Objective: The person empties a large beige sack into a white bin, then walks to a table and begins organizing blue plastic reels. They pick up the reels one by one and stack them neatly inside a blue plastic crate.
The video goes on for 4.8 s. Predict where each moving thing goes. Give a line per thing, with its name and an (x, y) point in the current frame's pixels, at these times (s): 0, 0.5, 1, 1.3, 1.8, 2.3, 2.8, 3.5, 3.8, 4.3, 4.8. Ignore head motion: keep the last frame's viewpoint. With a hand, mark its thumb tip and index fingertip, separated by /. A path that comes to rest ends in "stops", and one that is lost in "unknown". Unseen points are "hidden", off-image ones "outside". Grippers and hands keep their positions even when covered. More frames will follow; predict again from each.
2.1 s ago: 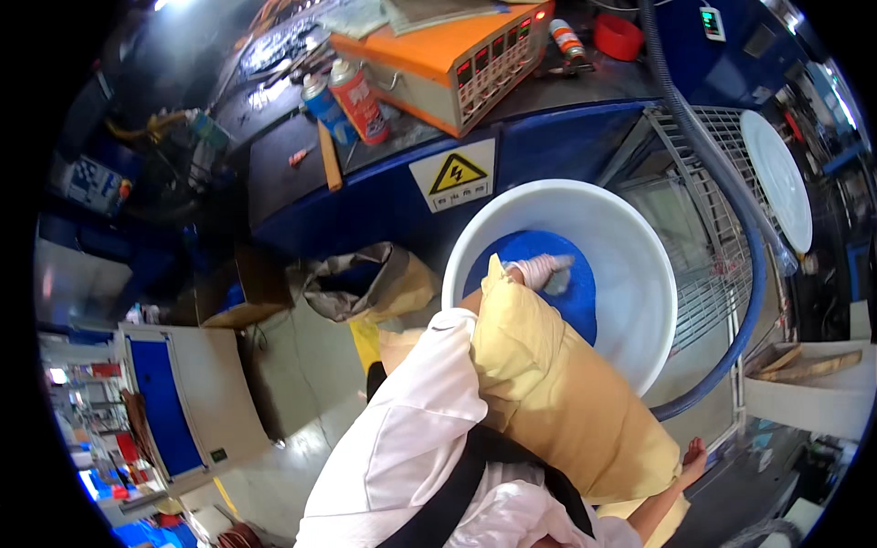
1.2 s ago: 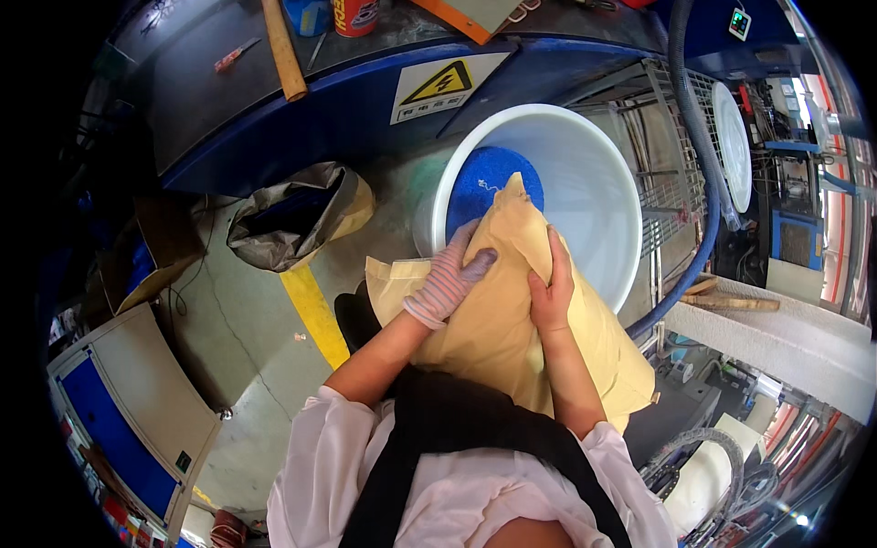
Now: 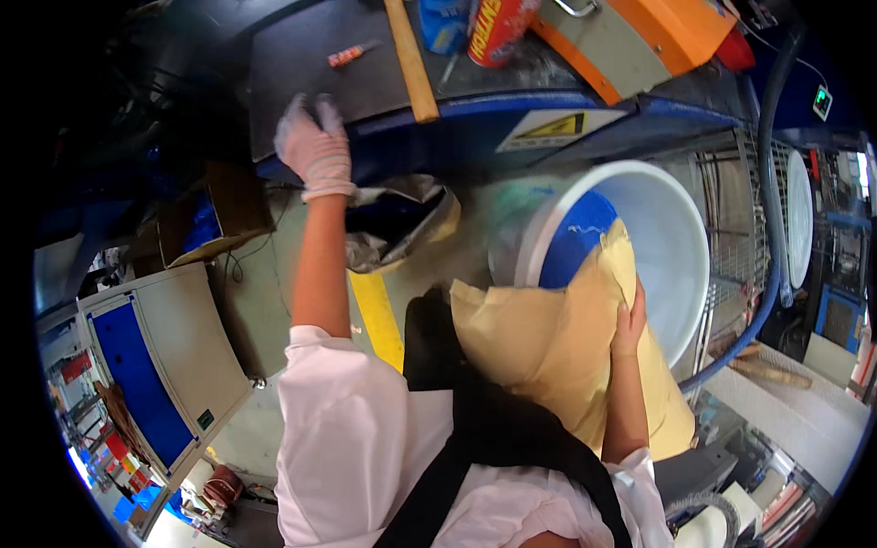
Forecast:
large beige sack: (575, 342) (577, 350) (599, 347) (599, 347) (559, 347) (555, 347) (562, 347) stops
red utility knife: (351, 55) (352, 50) (497, 271) (520, 288) (446, 261) (465, 289) (469, 284) (474, 276) (471, 282) (460, 282) (460, 291)
left hand: (331, 101)/(307, 100) (345, 60)/(338, 55) (490, 284)/(487, 272) (481, 320)/(479, 308) (462, 297)/(463, 293) (461, 295)/(462, 293) (464, 289)/(466, 287) (459, 318)/(456, 306) (474, 300)/(473, 294) (474, 312)/(471, 298) (472, 308)/(470, 292)
right hand: (623, 301)/(634, 273) (616, 301)/(632, 272) (545, 305)/(551, 268) (513, 272)/(495, 267) (443, 266)/(451, 261) (468, 289)/(467, 280) (472, 288)/(472, 279) (473, 288)/(477, 286) (465, 294)/(474, 291) (467, 289)/(472, 288) (468, 290)/(469, 284)

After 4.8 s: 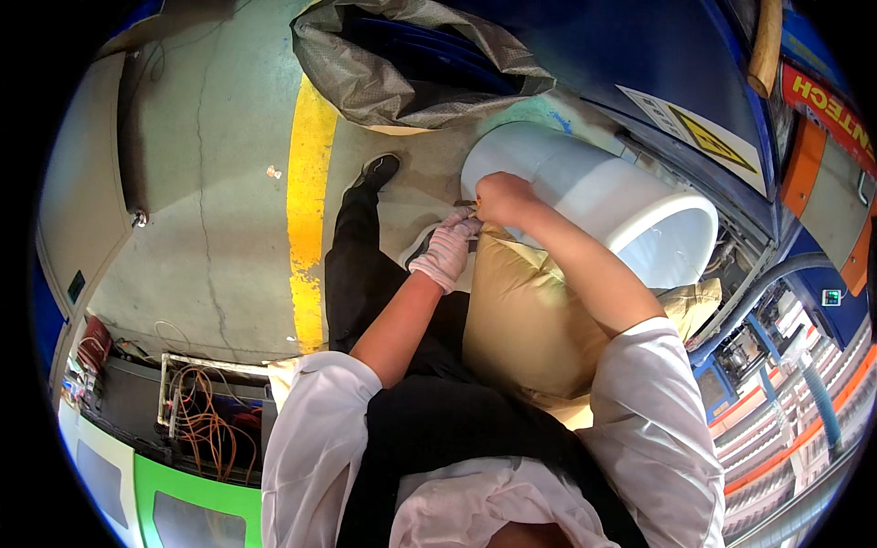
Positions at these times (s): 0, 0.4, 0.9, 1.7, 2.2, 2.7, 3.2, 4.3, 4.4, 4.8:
large beige sack: (537, 322) (542, 315) (559, 330) (592, 363) (651, 398) (673, 344) (672, 344) (619, 364) (605, 343) (605, 323)
red utility knife: (470, 205) (532, 161) (611, 175) hidden hidden hidden hidden hidden hidden hidden
white string: hidden (507, 201) hidden hidden hidden hidden (637, 225) (628, 234) (623, 220) (614, 213)
left hand: (480, 237)/(483, 214) (475, 224)/(483, 215) (472, 204)/(483, 205) (516, 239)/(520, 245) (624, 276)/(623, 286) (628, 270)/(629, 274) (620, 268)/(622, 269) (589, 214)/(579, 205) (585, 200)/(576, 192) (557, 202)/(551, 191)
right hand: (486, 212)/(486, 203) (521, 177)/(520, 177) (611, 210)/(607, 206) (757, 217)/(753, 164) (684, 299)/(676, 299) (588, 235)/(569, 249) (650, 232)/(646, 239) (636, 320)/(638, 316) (611, 298)/(603, 297) (601, 298)/(585, 301)

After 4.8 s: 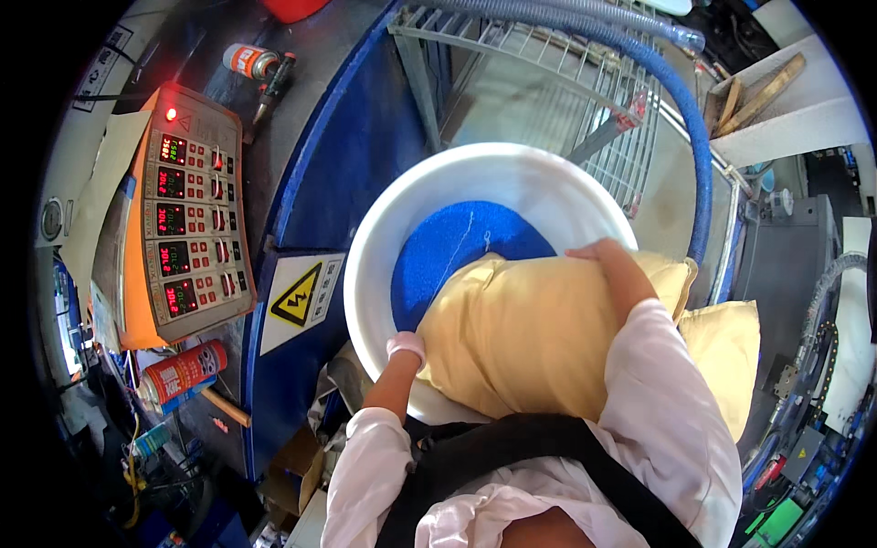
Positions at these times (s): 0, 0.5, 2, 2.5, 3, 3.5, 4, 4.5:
large beige sack: (528, 333) (516, 368) (618, 408) (618, 408) (618, 408) (618, 408) (587, 370) (575, 378)
white string: (455, 253) (422, 281) (288, 538) (368, 411) (335, 415) (306, 417) outside hidden
left hand: (413, 358)/(411, 354) (377, 331)/(380, 333) (385, 453)/(388, 429) (253, 398)/(265, 426) (303, 499)/(317, 476) unknown
right hand: (565, 255)/(578, 261) (572, 310)/(587, 317) unknown

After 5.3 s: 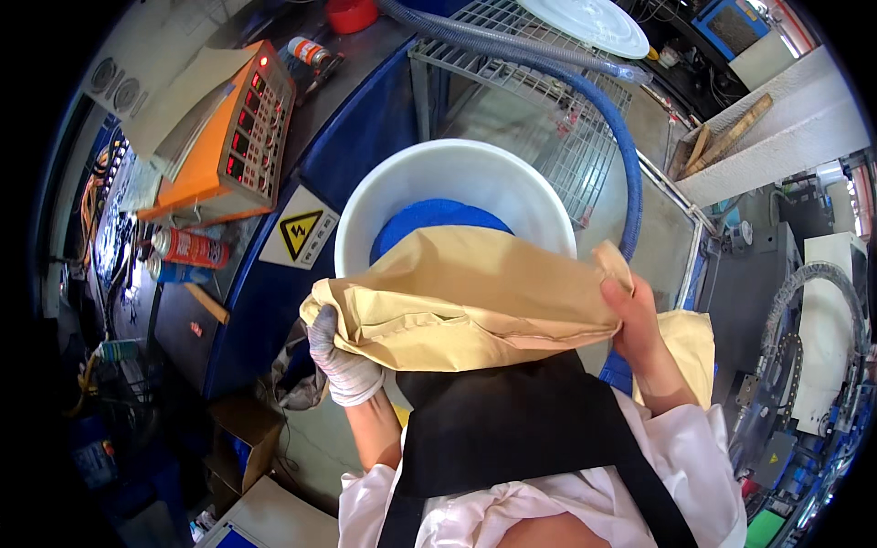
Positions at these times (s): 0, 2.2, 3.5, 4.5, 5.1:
large beige sack: (466, 301) (443, 285) (683, 516) (676, 422) hidden
white string: hidden (325, 463) hidden hidden outside
left hand: (327, 311)/(333, 289) outside/(151, 486) outside (618, 464)/(609, 469) outside
right hand: (603, 285)/(587, 269) (819, 256)/(815, 256) (826, 458)/(826, 446) (480, 531)/(475, 528) outside

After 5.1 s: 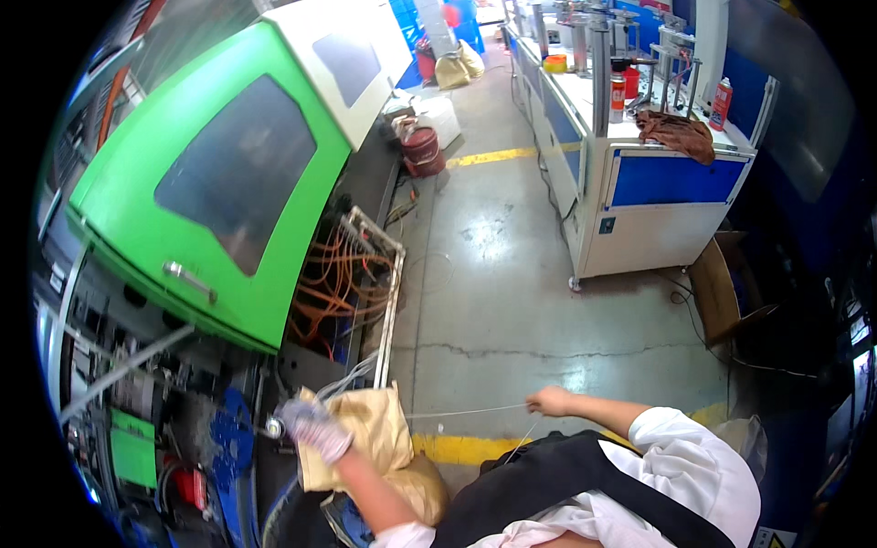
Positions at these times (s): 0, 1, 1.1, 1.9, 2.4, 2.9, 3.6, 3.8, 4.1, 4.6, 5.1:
white string: (466, 411) hidden hidden hidden (469, 48) (458, 36) (448, 41) (441, 43) (438, 48) hidden hidden
left hand: (299, 405)/(305, 415) (465, 132)/(470, 140) (461, 122)/(465, 129) (459, 65)/(464, 66) (432, 59)/(435, 62) (452, 37)/(451, 40) (442, 39)/(440, 39) (433, 40)/(432, 41) (436, 47)/(435, 48) (446, 56)/(445, 59) (474, 45)/(473, 47)
right hand: (528, 414)/(525, 415) (465, 132)/(459, 138) (463, 133)/(460, 137) (459, 73)/(463, 71) (470, 44)/(470, 45) (454, 35)/(453, 35) (469, 38)/(469, 39) (488, 45)/(489, 47) (494, 47)/(494, 48) (491, 46)/(493, 48) (503, 45)/(505, 47)

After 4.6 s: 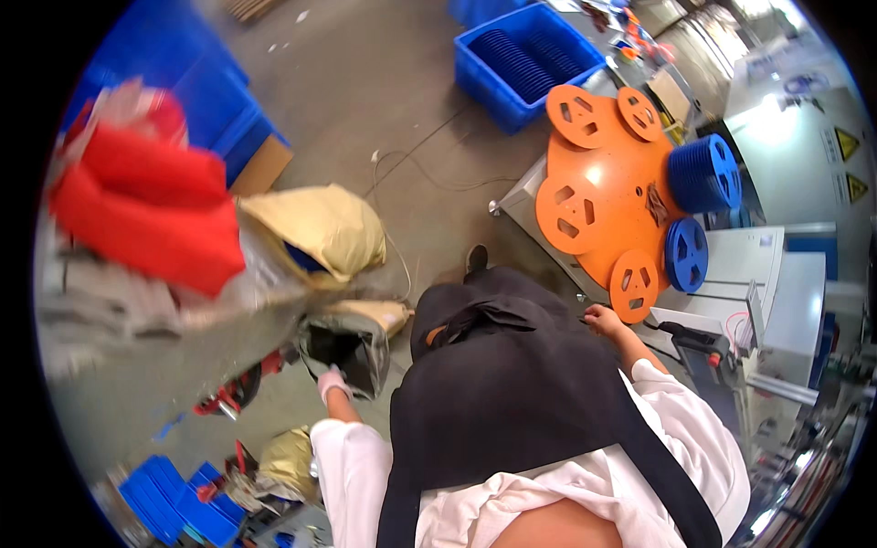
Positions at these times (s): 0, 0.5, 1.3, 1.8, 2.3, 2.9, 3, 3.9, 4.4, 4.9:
stack of blue plastic reels: (704, 174) (704, 174) (704, 174) (704, 174) (699, 189) (685, 131) (666, 92) (584, 31) (593, 32) (583, 51)
single blue plastic reel: hidden hidden hidden hidden hidden hidden hidden outside (563, 0) outside
left hand: (331, 372)/(333, 379) (358, 227)/(351, 227) (435, 17)/(435, 17) (473, 38)/(470, 41) (478, 35)/(473, 37) (486, 26)/(486, 29) (485, 26)/(484, 30) outside outside outside
right hand: (576, 316)/(576, 311) (519, 197)/(520, 196) (551, 163)/(549, 170) (692, 130)/(701, 149) (679, 142)/(676, 155) (662, 103)/(663, 111) (660, 71)/(656, 76) (630, 15)/(617, 15) (624, 15)/(613, 16) (618, 32)/(610, 31)

